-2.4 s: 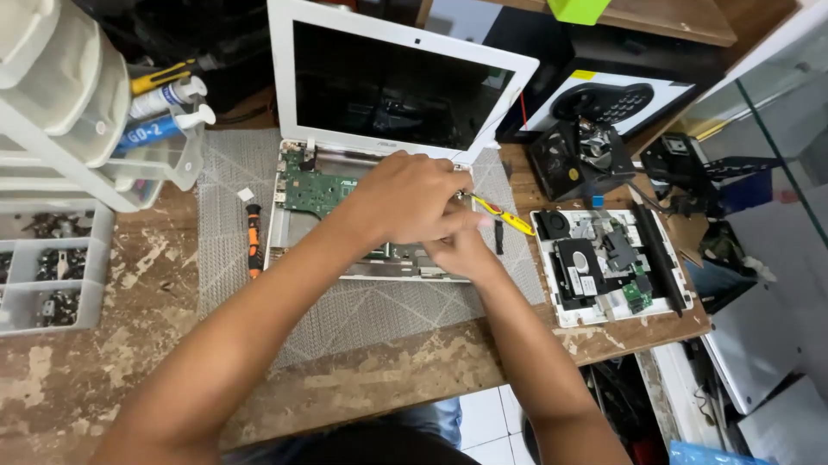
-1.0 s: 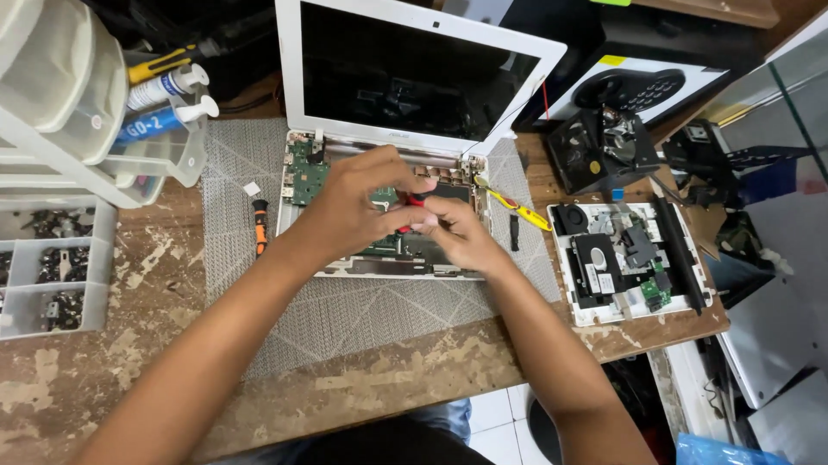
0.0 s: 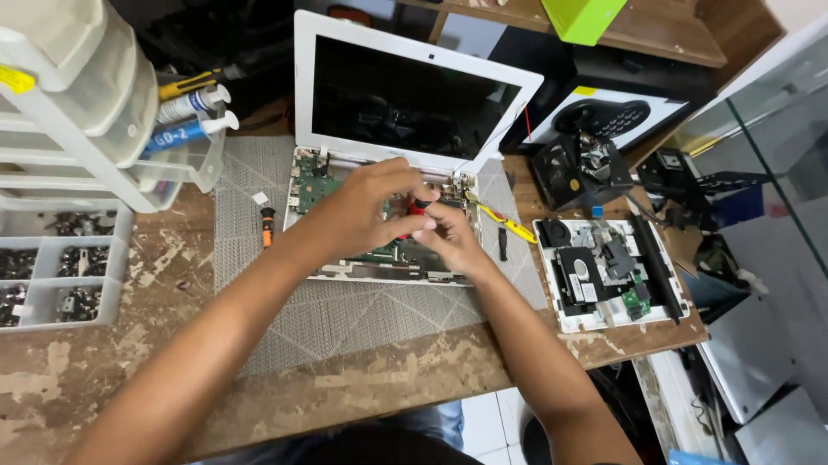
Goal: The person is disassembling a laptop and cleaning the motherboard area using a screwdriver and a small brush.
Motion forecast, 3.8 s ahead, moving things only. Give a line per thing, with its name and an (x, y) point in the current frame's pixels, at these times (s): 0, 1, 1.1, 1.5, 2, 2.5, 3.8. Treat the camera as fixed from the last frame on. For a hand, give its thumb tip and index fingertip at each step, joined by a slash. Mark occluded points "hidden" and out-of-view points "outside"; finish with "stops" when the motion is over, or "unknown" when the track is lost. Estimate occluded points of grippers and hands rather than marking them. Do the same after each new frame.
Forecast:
red and black screwdriver: (415, 211) (420, 213) (415, 214) (440, 193) (436, 192) (437, 191) (413, 214)
left hand: (423, 223)/(424, 210) (424, 230)/(431, 209) (428, 224)/(431, 200) (411, 194)/(418, 165) (407, 197)/(419, 169) (387, 200)/(405, 175) (357, 231)/(386, 198)
right hand: (408, 229)/(398, 216) (396, 231)/(395, 220) (396, 232)/(392, 214) (427, 203)/(422, 182) (435, 200)/(431, 173) (432, 196)/(429, 170) (408, 217)/(410, 204)

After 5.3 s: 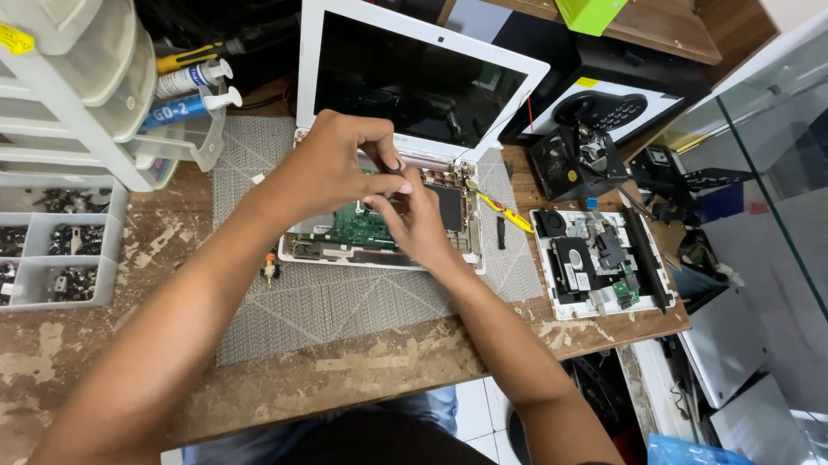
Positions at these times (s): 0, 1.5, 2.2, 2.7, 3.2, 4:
left hand: (406, 188)/(395, 174) (407, 186)/(395, 171) (395, 187)/(387, 172) (400, 183)/(394, 167) (391, 170)/(390, 165) (394, 172)/(395, 161)
right hand: (371, 198)/(383, 186) (371, 200)/(369, 196) (362, 199)/(364, 194) (373, 204)/(368, 204) stops

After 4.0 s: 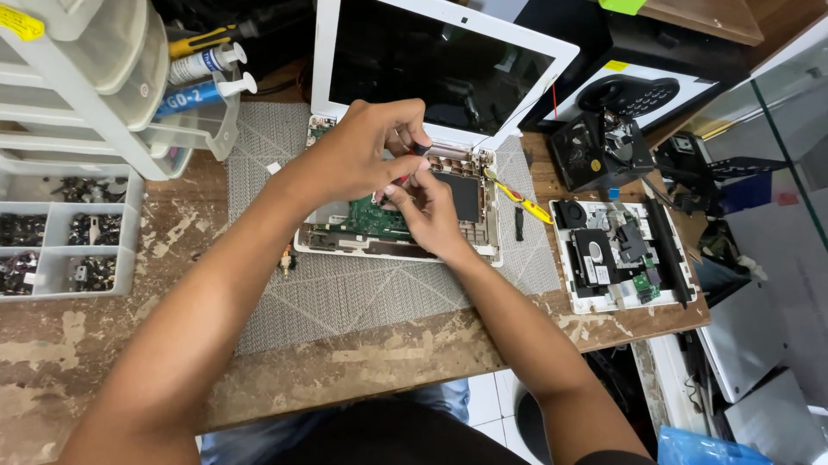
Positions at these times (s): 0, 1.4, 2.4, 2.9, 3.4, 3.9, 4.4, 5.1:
red and black screwdriver: (404, 172) (401, 173) (394, 192) (391, 201) (390, 198) (390, 196) (391, 206) (384, 204)
left hand: (416, 161)/(418, 149) (413, 170)/(412, 154) (400, 222)/(407, 164) (399, 216)/(417, 182) (401, 214)/(414, 180) (399, 209)/(410, 178) (414, 217)/(417, 197) (406, 205)/(405, 192)
right hand: (383, 186)/(389, 188) (381, 189)/(385, 185) (377, 220)/(382, 219) (379, 217)/(372, 205) (376, 218)/(372, 211) (369, 216)/(367, 199) (370, 221)/(373, 225) (370, 220)/(370, 219)

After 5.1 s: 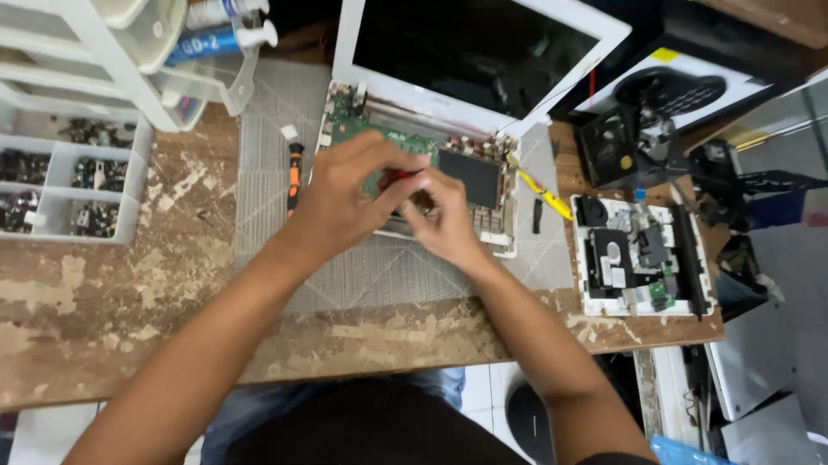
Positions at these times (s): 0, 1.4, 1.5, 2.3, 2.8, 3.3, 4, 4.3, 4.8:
red and black screwdriver: (401, 177) (443, 168) (441, 164) (449, 155) (457, 153) (454, 156) stops
left hand: (425, 179)/(426, 165) (320, 190)/(315, 192) (320, 191)/(314, 193) (341, 219)/(341, 221) (319, 173)/(326, 168) (335, 218)/(338, 220) (335, 207)/(328, 206) (343, 228)/(342, 223) (342, 203)/(339, 205)
right hand: (383, 193)/(384, 192) (411, 180)/(424, 162) (413, 180)/(427, 161) (424, 175)/(439, 158) (428, 168)/(445, 151) (423, 170)/(441, 153) (424, 175)/(440, 157) stops

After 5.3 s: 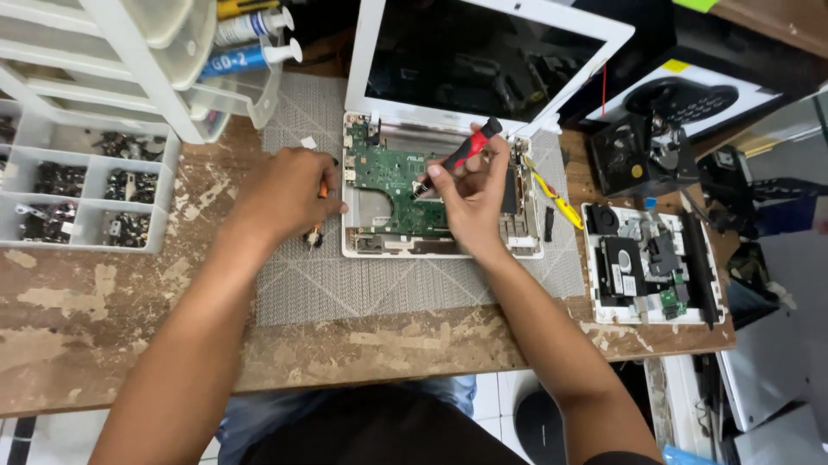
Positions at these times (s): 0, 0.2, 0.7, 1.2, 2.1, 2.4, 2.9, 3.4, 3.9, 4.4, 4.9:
red and black screwdriver: (463, 151) (425, 136) (391, 135) (376, 143) (370, 144) (372, 146) (378, 134) (390, 110) (392, 116) (387, 122) (384, 133)
left hand: (340, 214)/(334, 202) (338, 215)/(332, 196) (339, 211)/(342, 166) (334, 212)/(338, 161) (393, 142)/(381, 124) (390, 152)/(392, 133) (354, 148)/(360, 133) (345, 181)/(352, 153) (331, 181)/(343, 155) (342, 171)/(345, 153) (347, 184)/(346, 172)
right hand: (438, 166)/(477, 128) (395, 156)/(464, 88) (371, 152)/(411, 94) (364, 162)/(382, 110) (362, 171)/(365, 122) (351, 169)/(358, 120) (368, 159)/(377, 95) (375, 136)/(404, 68) (375, 139)/(405, 77) (372, 144)/(403, 82) (374, 152)/(393, 96)

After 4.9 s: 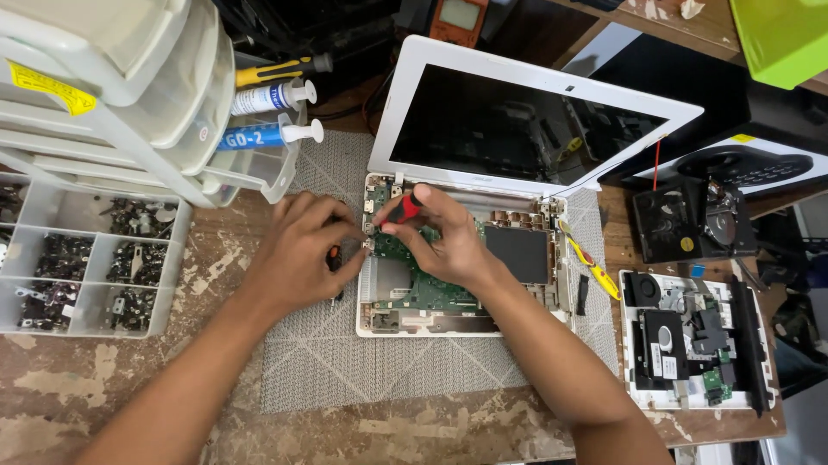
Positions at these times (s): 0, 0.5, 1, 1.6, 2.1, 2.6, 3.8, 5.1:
red and black screwdriver: (404, 211) (399, 216) (446, 187) (438, 186) (397, 198) (384, 194) (431, 161) (402, 170)
left hand: (360, 256)/(360, 242) (360, 255)/(361, 238) (362, 260)/(353, 258) (365, 252)/(363, 235) (365, 254)/(363, 234) (365, 253)/(361, 234) (368, 250)/(368, 206) (366, 254)/(361, 203)
right hand: (391, 225)/(415, 177) (381, 232)/(400, 193) (427, 199)/(488, 152) (412, 201)/(476, 158) (389, 216)/(410, 170) (373, 211)/(389, 167) (410, 177)/(460, 131) (394, 185)/(418, 138)

